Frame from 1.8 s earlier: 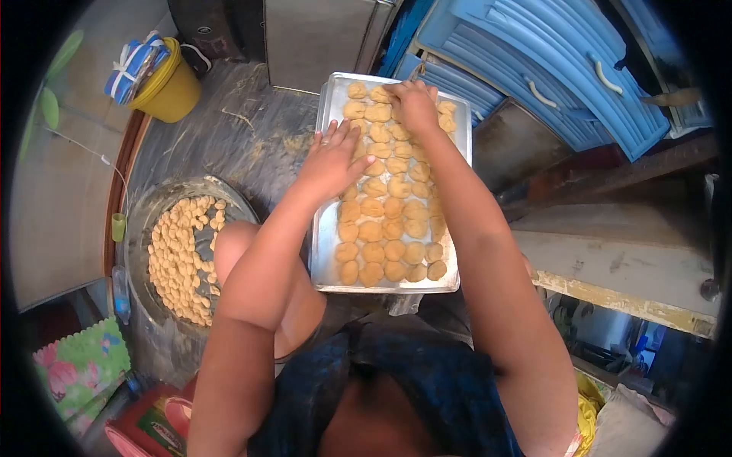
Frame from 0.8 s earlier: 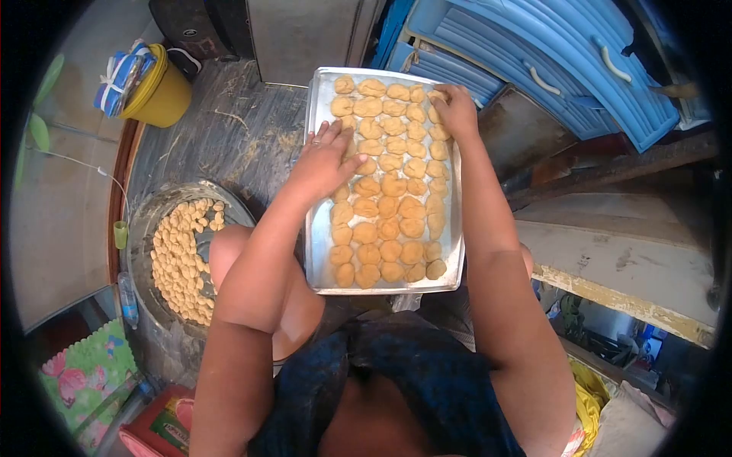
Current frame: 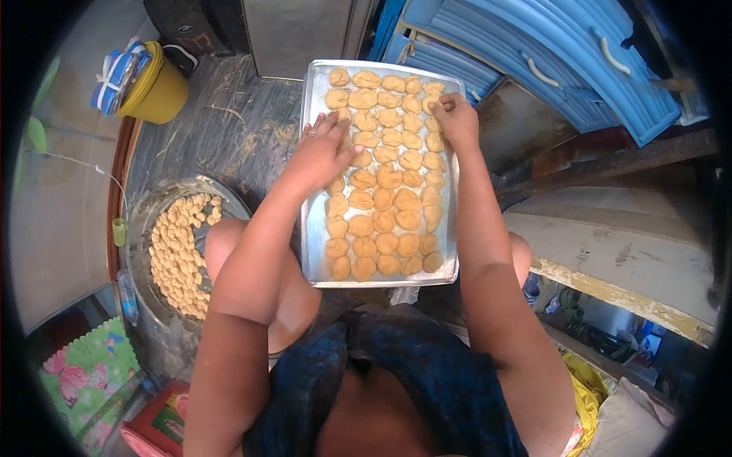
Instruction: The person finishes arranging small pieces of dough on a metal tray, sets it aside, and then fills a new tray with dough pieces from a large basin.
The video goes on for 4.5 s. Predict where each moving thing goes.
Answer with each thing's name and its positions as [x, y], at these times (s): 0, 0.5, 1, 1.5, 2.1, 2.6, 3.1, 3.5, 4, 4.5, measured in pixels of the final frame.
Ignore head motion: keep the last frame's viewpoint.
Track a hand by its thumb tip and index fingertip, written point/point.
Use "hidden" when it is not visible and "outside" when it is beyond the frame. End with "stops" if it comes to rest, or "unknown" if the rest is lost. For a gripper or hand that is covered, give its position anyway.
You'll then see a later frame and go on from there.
stained metal baking tray: [300, 32] [300, 32] [300, 32] [300, 32] [300, 32] [287, 23] [273, 36] [299, 133] [383, 187] [381, 177]
right hand: [430, 107]/[443, 103] [432, 118]/[446, 113] [414, 106]/[411, 99] [421, 97]/[420, 92] [395, 105]/[395, 91] outside [293, 18]/[301, 4] [431, 185]/[409, 169] [458, 230]/[470, 206] [460, 214]/[471, 195]

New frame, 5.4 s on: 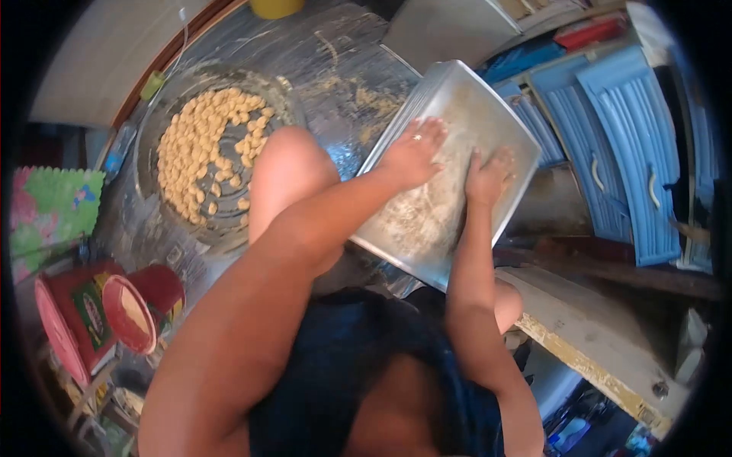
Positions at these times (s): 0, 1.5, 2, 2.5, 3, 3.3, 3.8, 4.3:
stained metal baking tray: [446, 177] [412, 85] stops
left hand: [447, 160]/[451, 127] [191, 148]/[173, 154] [232, 148]/[215, 145] [261, 164]/[241, 157] [271, 140]/[258, 132] [280, 139]/[267, 131] [261, 176]/[250, 177] [266, 174]/[256, 176]
right hand: [505, 153]/[535, 147] [269, 139]/[272, 133] [269, 143]/[273, 135] [274, 144]/[281, 134] [267, 130]/[277, 114] [263, 124]/[278, 113] [268, 164]/[276, 147] [272, 172]/[279, 155]

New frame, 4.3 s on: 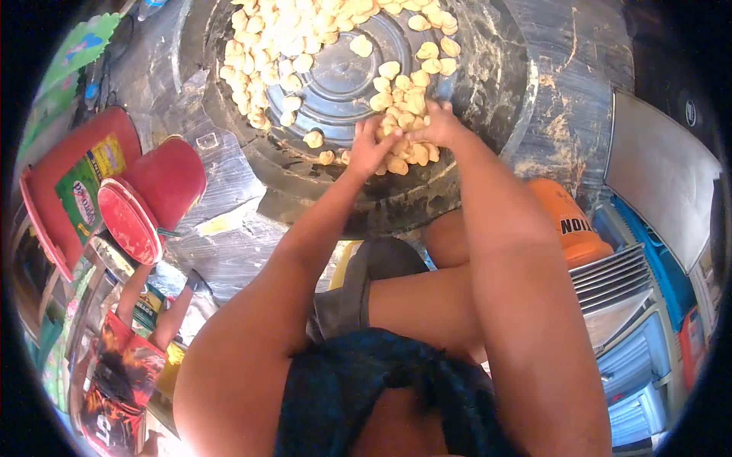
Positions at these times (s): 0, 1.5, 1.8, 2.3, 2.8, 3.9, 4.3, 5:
handful of dough pieces: [405, 128] [404, 128] [401, 128] [397, 124] [400, 118] [592, 377] [552, 327] [541, 323]
left hand: [393, 132]/[374, 114] [400, 156]/[385, 108] [400, 156]/[385, 109] [398, 143]/[372, 96] [397, 143]/[387, 100] [561, 420]/[604, 417] [537, 363]/[576, 360] [547, 365]/[568, 362]
right hand: [403, 140]/[421, 110] [425, 155]/[417, 106] [423, 144]/[413, 102] [417, 147]/[413, 108] [418, 146]/[416, 106] [562, 429]/[606, 405] [533, 355]/[560, 357] [421, 336]/[423, 324]

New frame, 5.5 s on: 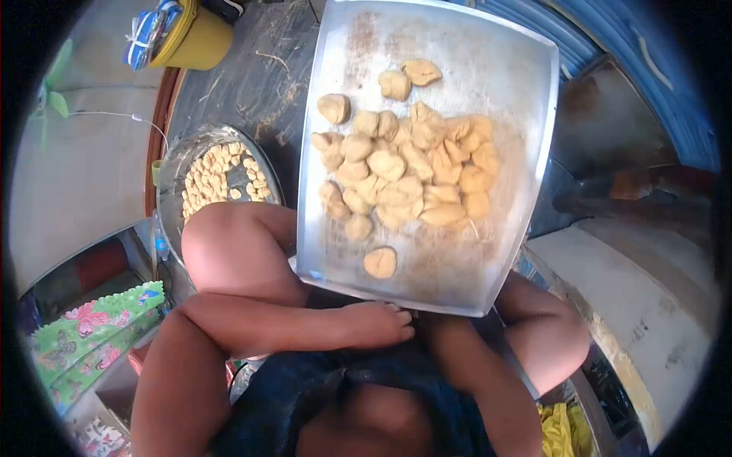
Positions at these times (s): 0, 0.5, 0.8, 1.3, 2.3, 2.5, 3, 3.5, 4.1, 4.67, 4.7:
small dough piece: hidden hidden hidden [350, 15] hidden hidden [351, 10] [371, 11] [360, 18] [379, 16] [380, 16]
small dough piece: hidden hidden [474, 307] [394, 14] [460, 26] [469, 28] stops
small dough piece: hidden hidden hidden hidden hidden hidden [498, 69] [502, 35] [507, 35] stops
small dough piece: hidden hidden hidden hidden hidden hidden [472, 65] [468, 84] stops
left hand: [392, 335]/[398, 329] [413, 337]/[431, 327] [357, 171]/[375, 141] [359, 23]/[357, 8] [429, 34]/[433, 12] [412, 30]/outside [354, 106]/[361, 78] [383, 32]/[384, 1] [435, 34]/[440, 9] [389, 34]/[386, 2] [391, 33]/[388, 1]
right hand: [457, 350]/[456, 339] [424, 319]/[425, 310] [461, 307]/[460, 285] [395, 33]/[396, 8] [458, 40]/[470, 16] [433, 107]/[440, 81] [492, 75]/[497, 60] [499, 43]/[502, 25] [484, 43]/[489, 11] [446, 43]/[439, 2] [446, 44]/[438, 4]

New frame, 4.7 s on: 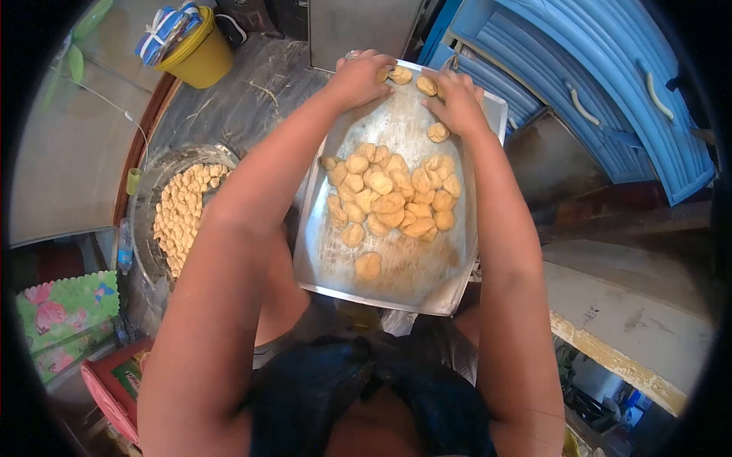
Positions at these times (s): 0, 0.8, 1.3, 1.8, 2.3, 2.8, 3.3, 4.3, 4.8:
small dough piece: [438, 133] [398, 100] [392, 102] stops
left hand: [388, 89]/[390, 63] [384, 83]/[391, 57] [371, 142]/[367, 131] [373, 102]/[370, 89] [379, 103]/[376, 89] [396, 106]/[400, 94] [429, 120]/[432, 108] [361, 151]/[363, 138] [366, 122]/[371, 109]
right hand: [426, 101]/[426, 72] [399, 107]/[401, 91] [387, 160]/[384, 138] [408, 108]/[413, 94] [415, 117]/[420, 96] [435, 122]/[436, 118] [454, 141]/[454, 136] [402, 131]/[406, 117] [420, 144]/[419, 131]

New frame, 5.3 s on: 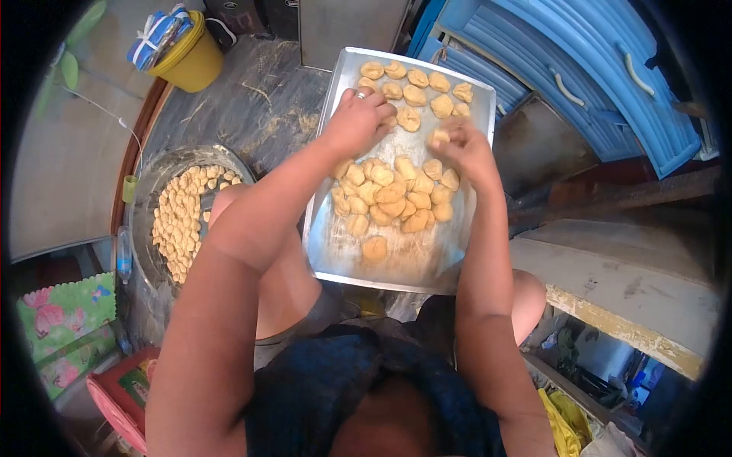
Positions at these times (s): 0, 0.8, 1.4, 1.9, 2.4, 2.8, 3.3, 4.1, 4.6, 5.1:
left hand: [389, 127]/[391, 112] [428, 131]/[432, 121] [358, 150]/[358, 132] [334, 164]/[339, 150] [355, 135]/[354, 122] [355, 139]/[355, 130] [359, 133]/[366, 124] [415, 151]/[428, 135] [414, 153]/[421, 142] [360, 138]/[365, 122]
right hand: [429, 146]/[432, 135] [460, 135]/[465, 128] [441, 113]/[442, 100] [387, 140]/[387, 130] [405, 150]/[411, 129] [413, 148]/[413, 133] [410, 142]/[401, 126] [440, 163]/[455, 140] [458, 161]/[462, 149] [415, 148]/[407, 132]

